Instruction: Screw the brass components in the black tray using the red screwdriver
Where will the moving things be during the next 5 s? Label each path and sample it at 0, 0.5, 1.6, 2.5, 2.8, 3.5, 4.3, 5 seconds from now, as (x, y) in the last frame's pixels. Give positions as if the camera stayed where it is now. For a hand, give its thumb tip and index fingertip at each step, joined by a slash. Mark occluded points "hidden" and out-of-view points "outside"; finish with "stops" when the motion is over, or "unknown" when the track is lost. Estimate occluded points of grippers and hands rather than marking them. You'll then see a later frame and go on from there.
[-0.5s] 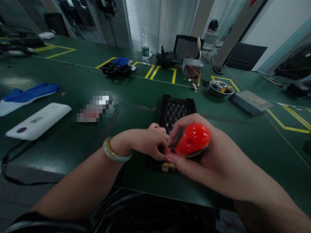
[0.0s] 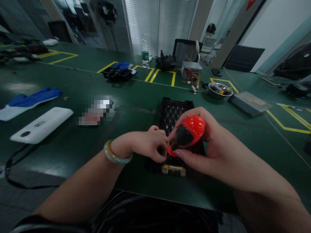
red and black screwdriver: (184, 137) (188, 139) (190, 138) (214, 115) (202, 113) (196, 113) (226, 102) (204, 119)
left hand: (163, 160)/(161, 160) (163, 160)/(165, 156) (164, 160)/(162, 158) (163, 161)/(161, 161) (166, 157)/(164, 157) (165, 132)/(170, 131) (178, 136)/(178, 135) (185, 163)/(185, 167)
right hand: (177, 156)/(177, 129) (173, 155)/(178, 126) (170, 152)/(176, 132) (198, 124)/(205, 117) (194, 119)/(199, 113) (187, 120)/(193, 114) (208, 107)/(218, 107) (198, 126)/(205, 122)

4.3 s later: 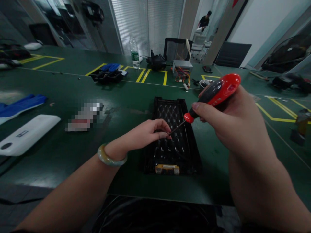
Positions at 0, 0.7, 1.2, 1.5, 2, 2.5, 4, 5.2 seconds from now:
red and black screwdriver: (209, 97) (191, 116) (192, 115) (202, 113) (194, 125) (191, 126) (202, 133) (199, 128)
left hand: (169, 135)/(170, 133) (178, 161)/(178, 164) (179, 160)/(178, 162) (179, 159)/(179, 160) (173, 158)/(175, 161) (174, 161)/(175, 163) stops
right hand: (192, 104)/(202, 103) (186, 124)/(192, 119) (189, 124)/(193, 119) (195, 120)/(203, 117) (186, 138)/(188, 131) (185, 139)/(186, 133) (190, 143)/(192, 121) (193, 138)/(190, 125)

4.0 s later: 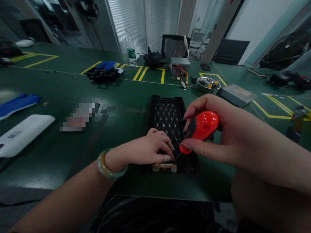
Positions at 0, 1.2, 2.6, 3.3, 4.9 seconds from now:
red and black screwdriver: (196, 131) (194, 126) (201, 131) (195, 107) (252, 101)
left hand: (173, 159)/(172, 162) (172, 159)/(173, 162) (171, 160)/(172, 162) (165, 128)/(165, 129) (176, 153)/(177, 154)
right hand: (184, 141)/(187, 120) (188, 137)/(185, 124) (191, 143)/(195, 128) (187, 110)/(193, 100) (231, 105)/(241, 96)

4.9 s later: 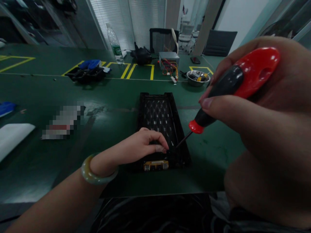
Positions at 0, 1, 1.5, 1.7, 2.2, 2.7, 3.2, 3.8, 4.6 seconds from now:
red and black screwdriver: (226, 87) (211, 96) (187, 117) (185, 118) (191, 126) (188, 125) (187, 122) (186, 120) (188, 122)
left hand: (166, 149)/(167, 150) (171, 158)/(169, 158) unknown
right hand: (206, 94)/(216, 84) (194, 103)/(206, 96) (180, 128)/(178, 114) (179, 131)/(176, 116) (182, 141)/(180, 126) (183, 139)/(178, 119) (179, 135)/(174, 114) (181, 135)/(174, 111) (180, 140)/(181, 126)

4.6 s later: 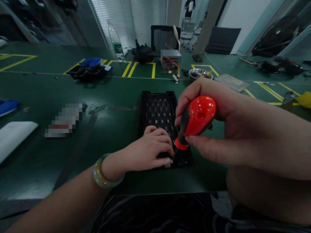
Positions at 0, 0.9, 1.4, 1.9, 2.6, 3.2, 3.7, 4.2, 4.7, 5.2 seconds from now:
red and black screwdriver: (193, 122) (200, 122) hidden hidden hidden (205, 102) (206, 99) (214, 93) (205, 101) (199, 107)
left hand: (173, 163)/(172, 158) (172, 161)/(172, 159) (172, 162)/(172, 159) (169, 155)/(171, 156) (172, 160)/(175, 153) (171, 156)/(172, 158) (163, 148)/(172, 147) (168, 157)/(169, 154) (168, 158)/(170, 155) (170, 160)/(170, 157)
right hand: (184, 140)/(185, 126) (193, 137)/(196, 125) unknown

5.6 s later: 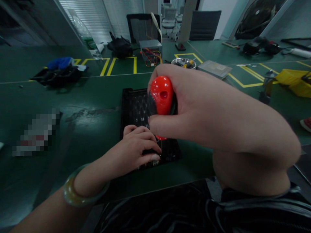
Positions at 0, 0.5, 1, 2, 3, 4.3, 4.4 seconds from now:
red and black screwdriver: (160, 105) (162, 103) (163, 105) (160, 114) (160, 110) (171, 85) (172, 79)
left hand: (160, 158)/(160, 155) (159, 158)/(159, 154) (159, 158)/(160, 154) (159, 157)/(160, 155) (159, 157)/(159, 152) (160, 160)/(161, 150) (159, 159)/(160, 145)
right hand: (151, 119)/(163, 104) (152, 116)/(166, 102) (158, 121)/(162, 107) (155, 134)/(156, 122) (135, 136)/(144, 116) (167, 84)/(165, 64) (170, 77)/(169, 60)

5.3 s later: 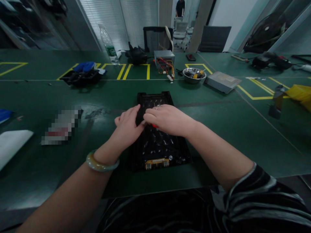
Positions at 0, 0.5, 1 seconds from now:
right hand: (151, 121)/(148, 122) (160, 131)/(154, 132) (157, 121)/(155, 119)

